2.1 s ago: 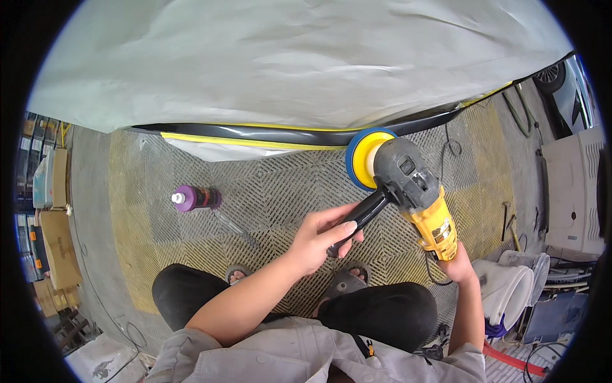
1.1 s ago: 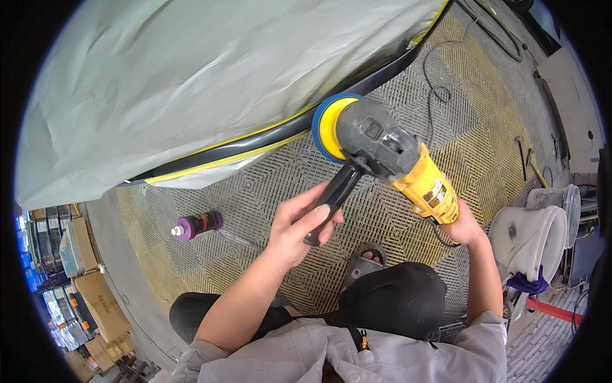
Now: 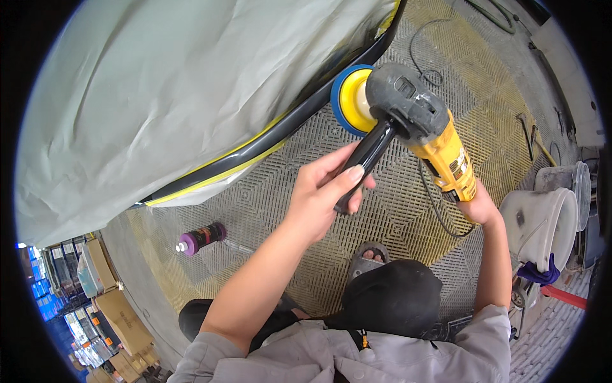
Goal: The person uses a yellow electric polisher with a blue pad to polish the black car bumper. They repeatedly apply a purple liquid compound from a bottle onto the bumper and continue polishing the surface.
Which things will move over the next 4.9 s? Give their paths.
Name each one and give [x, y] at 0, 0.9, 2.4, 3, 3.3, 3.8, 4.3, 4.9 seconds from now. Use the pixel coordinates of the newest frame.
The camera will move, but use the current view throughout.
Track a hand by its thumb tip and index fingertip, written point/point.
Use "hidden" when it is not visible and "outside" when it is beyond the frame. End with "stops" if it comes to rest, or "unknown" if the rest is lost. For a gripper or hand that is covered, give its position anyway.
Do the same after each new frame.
yellow electric polisher with blue pad: [426, 129] [400, 155] [306, 202] [379, 161] [298, 199] [273, 224] [300, 196] [253, 211]
left hand: [360, 168]/[365, 145] [316, 205]/[330, 176] [237, 267]/[258, 238] [298, 233]/[313, 200] [237, 266]/[247, 237] [248, 250]/[247, 252] [277, 225]/[272, 221] [240, 235]/[238, 235]
right hand: [454, 200]/[447, 178] [445, 214]/[435, 197] [394, 236]/[388, 219] [443, 217]/[431, 203] [384, 227]/[377, 212] [353, 224]/[345, 207] [377, 201]/[370, 185] [333, 207]/[323, 190]

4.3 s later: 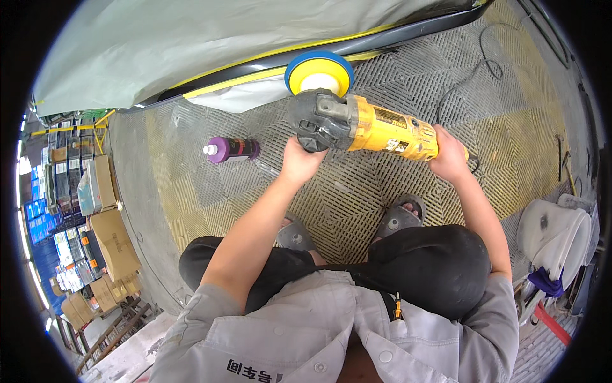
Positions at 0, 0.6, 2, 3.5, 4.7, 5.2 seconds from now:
yellow electric polisher with blue pad: [359, 123] [305, 125] [365, 141] [339, 136] [377, 134] [320, 129]
left hand: [326, 146]/[323, 141] [281, 150]/[278, 150] [318, 131]/[327, 122] [310, 137]/[312, 125] [343, 136]/[341, 124] [292, 140]/[289, 123]
right hand: [430, 152]/[427, 134] [391, 142]/[384, 123] [429, 126]/[433, 114] [401, 121]/[403, 107] [427, 123]/[433, 109] [384, 116]/[385, 100]

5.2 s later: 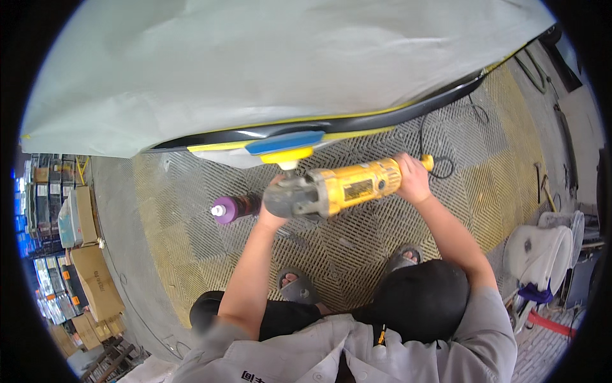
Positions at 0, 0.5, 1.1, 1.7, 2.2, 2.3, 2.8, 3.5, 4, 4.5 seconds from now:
yellow electric polisher with blue pad: [330, 190] [305, 192] [370, 184] [384, 182] [417, 168] [421, 165] [384, 178] [431, 162] [428, 163] [407, 173]
left hand: [300, 200]/[298, 182] [286, 214]/[278, 196] [349, 212]/[342, 196] [369, 205]/[365, 186] [406, 195]/[402, 179] [410, 194]/[407, 177] [378, 209]/[367, 195] [418, 186]/[415, 171] [411, 185]/[407, 171] [390, 197]/[388, 182]
right hand: [389, 175]/[392, 161] [378, 189]/[376, 172] [422, 191]/[420, 175] [424, 182]/[425, 169] [440, 174]/[442, 160] [442, 170]/[444, 156] [426, 175]/[424, 163] [474, 165]/[476, 152] [470, 165]/[474, 154] [459, 173]/[463, 160]

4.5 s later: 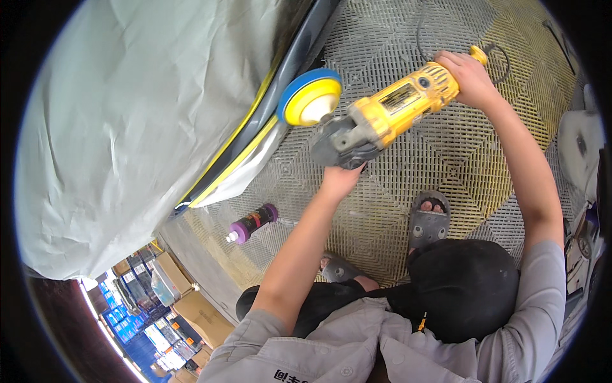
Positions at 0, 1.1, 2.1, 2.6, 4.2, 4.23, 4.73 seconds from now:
yellow electric polisher with blue pad: [373, 120] [393, 119] [435, 50] [413, 98] [410, 87] [408, 88] [384, 116]
left hand: [367, 155]/[361, 139] [322, 210]/[311, 165] [373, 130]/[359, 78] [339, 191]/[329, 142] [343, 181]/[330, 131] [340, 184]/[328, 134] [318, 217]/[308, 170]
right hand: [444, 82]/[437, 64] [480, 163]/[469, 142] [508, 129]/[490, 108] [482, 149]/[470, 130] [479, 138]/[462, 121] [478, 138]/[462, 123] [463, 154]/[452, 139]

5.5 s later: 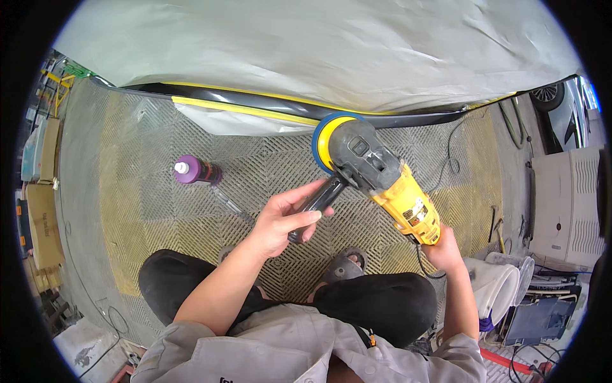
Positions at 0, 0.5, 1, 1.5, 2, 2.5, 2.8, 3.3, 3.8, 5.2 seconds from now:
yellow electric polisher with blue pad: [384, 180] [342, 166] [283, 147] [306, 156] [358, 181] [408, 193] [391, 195] [368, 194] [431, 184] [426, 186]
left hand: [315, 213]/[321, 180] [262, 201]/[273, 170] [203, 186]/[217, 159] [224, 195]/[239, 167] [284, 212]/[297, 179] [349, 218]/[355, 184] [332, 225]/[338, 189] [301, 221]/[308, 186] [399, 197]/[398, 168] [387, 202]/[390, 169]
right hand: [422, 240]/[420, 225] [402, 234]/[395, 219] [369, 216]/[363, 198] [385, 226]/[384, 209] [407, 244]/[409, 231] [422, 248]/[421, 234] [412, 248]/[412, 234] [406, 246]/[409, 233] [434, 240]/[434, 227] [425, 238]/[423, 224]

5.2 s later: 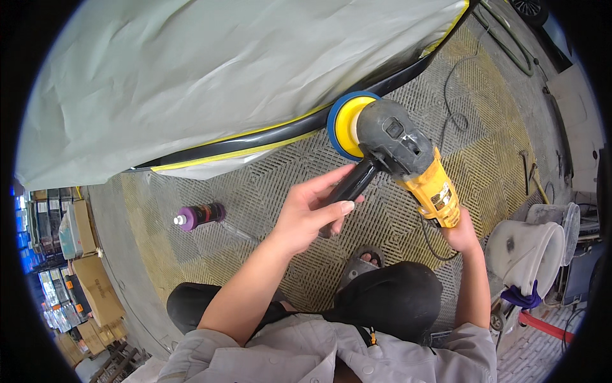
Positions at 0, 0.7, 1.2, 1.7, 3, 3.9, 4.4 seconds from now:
yellow electric polisher with blue pad: [413, 165] [395, 176] [374, 181] [412, 159] [456, 134] [374, 182] [317, 184]
left hand: [350, 207]/[351, 165] [326, 224]/[328, 184] [299, 232]/[305, 192] [340, 210]/[341, 167] [420, 160]/[411, 125] [301, 236]/[305, 193] [245, 243]/[250, 205]
right hand: [439, 220]/[433, 205] [438, 229]/[434, 214] [440, 231]/[441, 215] [459, 219]/[455, 201] [471, 203]/[465, 183] [433, 231]/[432, 216] [400, 228]/[399, 211]

